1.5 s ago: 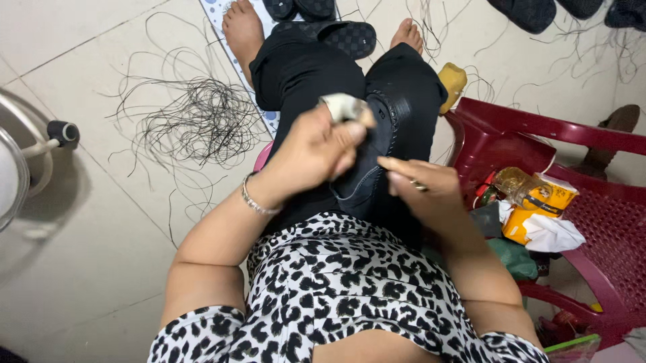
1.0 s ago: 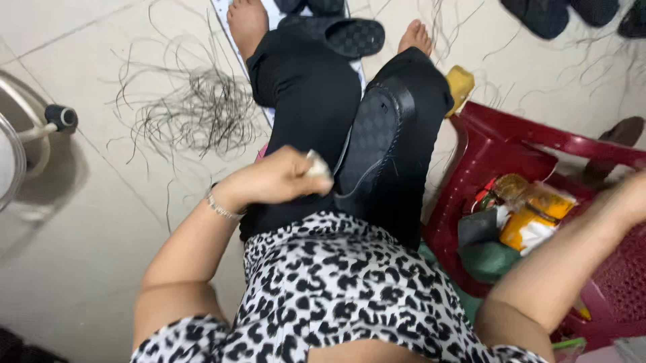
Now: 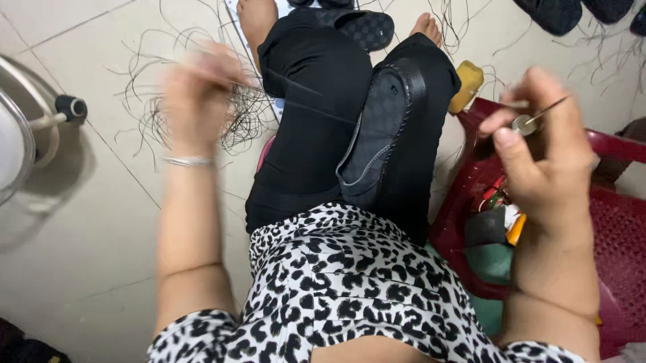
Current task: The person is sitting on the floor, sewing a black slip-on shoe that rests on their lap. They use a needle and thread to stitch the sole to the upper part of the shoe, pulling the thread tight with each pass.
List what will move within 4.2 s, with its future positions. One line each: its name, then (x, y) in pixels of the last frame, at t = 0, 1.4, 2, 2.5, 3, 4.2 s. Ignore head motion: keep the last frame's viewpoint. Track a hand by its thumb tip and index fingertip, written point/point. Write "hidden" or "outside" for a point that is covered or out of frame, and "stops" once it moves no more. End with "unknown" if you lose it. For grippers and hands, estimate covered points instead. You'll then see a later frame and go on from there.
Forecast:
black slip-on shoe: (380, 131) (395, 108) (396, 124) (396, 126) (380, 130) (380, 130)
metal stitching awl: (529, 122) (415, 127) (467, 126) (506, 125) (425, 162) (425, 138)
black sewing thread: (308, 109) (393, 118) (416, 137) hidden hidden (343, 114)
left hand: (218, 64)/(247, 87) (395, 120)/(384, 120) (400, 118)/(370, 130) (374, 137)/(387, 107) (345, 43)/(382, 35) (300, 73)/(264, 32)
right hand: (494, 134)/(517, 87) (417, 131)/(417, 96) (442, 153)/(442, 173) (508, 103)/(506, 102) (411, 160)/(415, 132) (434, 144)/(417, 129)

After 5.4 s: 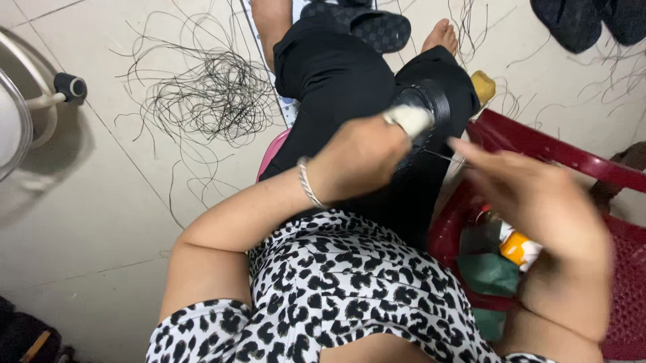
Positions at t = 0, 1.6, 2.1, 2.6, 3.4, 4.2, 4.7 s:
black slip-on shoe: (409, 136) (399, 144) (399, 144) (405, 142) (415, 137) (417, 142) (405, 154)
metal stitching awl: (454, 161) hidden (546, 148) (466, 166) (445, 153) (448, 156) hidden
black sewing thread: hidden (341, 69) (341, 111) hidden hidden hidden (433, 160)
left hand: (401, 142)/(410, 135) outside/(257, 3) (244, 58)/(282, 70) (407, 161)/(405, 81) (416, 171)/(414, 159) (417, 148)/(403, 137) (415, 136)/(390, 142)
right hand: (476, 177)/(464, 138) (484, 139)/(459, 170) (523, 159)/(546, 118) (462, 177)/(439, 148) (439, 156)/(445, 128) (454, 163)/(448, 138) (461, 177)/(453, 199)

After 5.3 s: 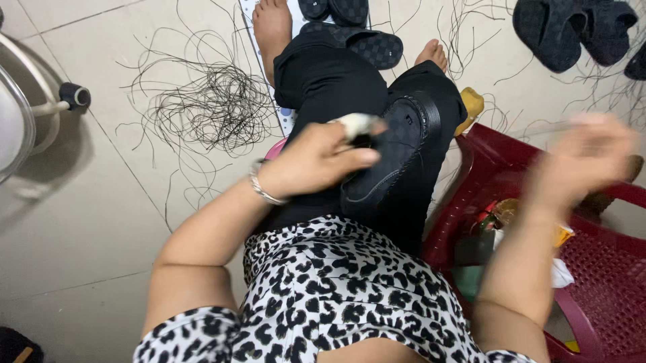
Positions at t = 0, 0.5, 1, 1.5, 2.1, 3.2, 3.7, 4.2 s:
black slip-on shoe: (392, 151) (392, 151) (392, 151) (392, 151) (397, 154) (405, 161) (404, 148) (411, 145)
metal stitching awl: hidden hidden (519, 167) (438, 161) (423, 138) hidden (461, 161) (431, 147)
black sewing thread: (391, 110) (357, 59) (351, 97) (347, 124) hidden hidden (414, 161) hidden
left hand: (375, 162)/(376, 142) (344, 8)/(377, 9) (427, 141)/(421, 110) (295, 66)/(276, 40) (409, 171)/(420, 89) (410, 147)/(416, 123) (408, 155)/(406, 122) (421, 158)/(404, 154)
right hand: (505, 154)/(497, 149) (426, 174)/(428, 168) (503, 141)/(477, 169) (450, 168)/(436, 151) (426, 141)/(436, 139) (474, 174)/(470, 155) (455, 158)/(436, 151) (437, 154)/(435, 134)

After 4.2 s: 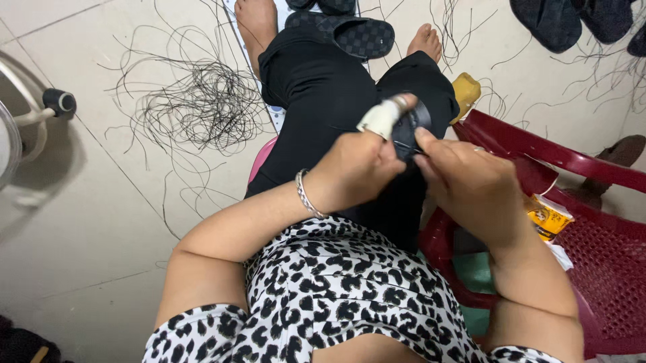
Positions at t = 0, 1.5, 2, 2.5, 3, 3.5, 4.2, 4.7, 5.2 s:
black slip-on shoe: (399, 146) (378, 155) (378, 155) (378, 155) (386, 156) (391, 154) (386, 158) (382, 164) (385, 158)
metal stitching awl: (418, 151) outside (605, 148) (525, 136) (447, 153) (433, 144) hidden hidden hidden
black sewing thread: hidden hidden (344, 91) (317, 117) hidden hidden (433, 150) (425, 174) (380, 135)
left hand: (408, 161)/(391, 157) (338, 173)/(340, 155) outside (188, 66)/(215, 76) (400, 159)/(399, 80) (401, 159)/(393, 116) (391, 119)/(382, 117) (378, 130)/(367, 137) (335, 178)/(319, 173)
right hand: (423, 158)/(421, 138) outside (476, 128)/(454, 160) (492, 143)/(509, 112) (458, 159)/(427, 144) (428, 149)/(434, 130) (513, 171)/(493, 140) (431, 191)/(415, 180) unknown

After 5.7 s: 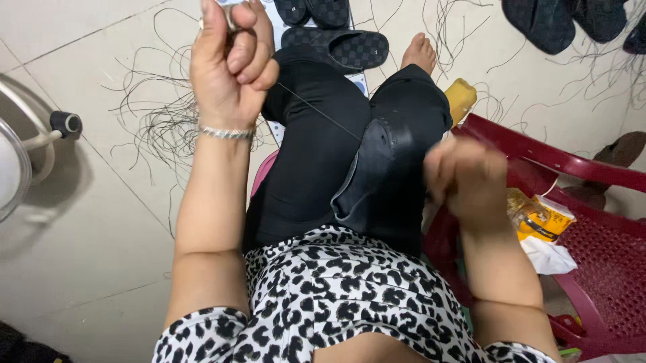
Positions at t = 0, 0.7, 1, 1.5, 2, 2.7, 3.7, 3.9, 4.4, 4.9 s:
black slip-on shoe: (371, 169) (371, 169) (377, 170) (380, 171) (386, 161) (374, 174) stops
metal stitching awl: hidden (435, 166) (454, 162) (423, 157) (417, 156) (532, 174) hidden hidden hidden hidden
black sewing thread: (319, 111) (306, 133) hidden hidden hidden (454, 163) (343, 165) (339, 152) (326, 112) (311, 127)
left hand: (209, 6)/(252, 16) (185, 73)/(172, 75) (394, 172)/(380, 100) (397, 173)/(361, 157) (387, 189)/(357, 186) (369, 137)/(373, 123) (329, 174)/(311, 183) (332, 145)/(364, 137) (255, 33)/(284, 45) (189, 75)/(185, 94)
right hand: (447, 151)/(444, 189) (462, 174)/(431, 153) (458, 162)/(418, 153) (416, 161)/(421, 142) (419, 161)/(420, 146) (517, 178)/(499, 138) (606, 89)/(609, 84) (537, 120)/(541, 100) (470, 114)/(456, 143) (463, 163)/(441, 145)

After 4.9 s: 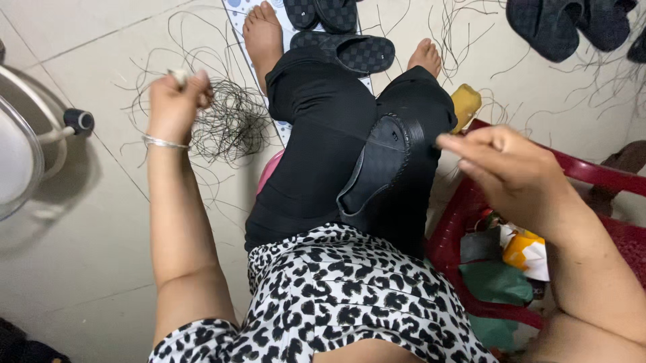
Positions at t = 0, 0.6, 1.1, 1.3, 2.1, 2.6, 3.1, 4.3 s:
metal stitching awl: hidden (453, 147) (425, 145) (425, 146) (461, 149) (423, 178) hidden (417, 163)
black sewing thread: (318, 126) hidden hidden hidden (426, 149) hidden hidden hidden
left hand: (203, 72)/(198, 90) (409, 170)/(405, 105) (397, 184)/(397, 173) (374, 164)/(396, 150) (380, 136)/(380, 108) (396, 160)/(404, 139) (351, 145)/(369, 148) (325, 233)/(308, 194)
right hand: (467, 160)/(446, 141) (475, 146)/(434, 146) (427, 147)/(426, 134) (424, 150)/(425, 136) (475, 155)/(466, 147) (411, 156)/(411, 166) (563, 90)/(573, 63) (391, 160)/(397, 112)

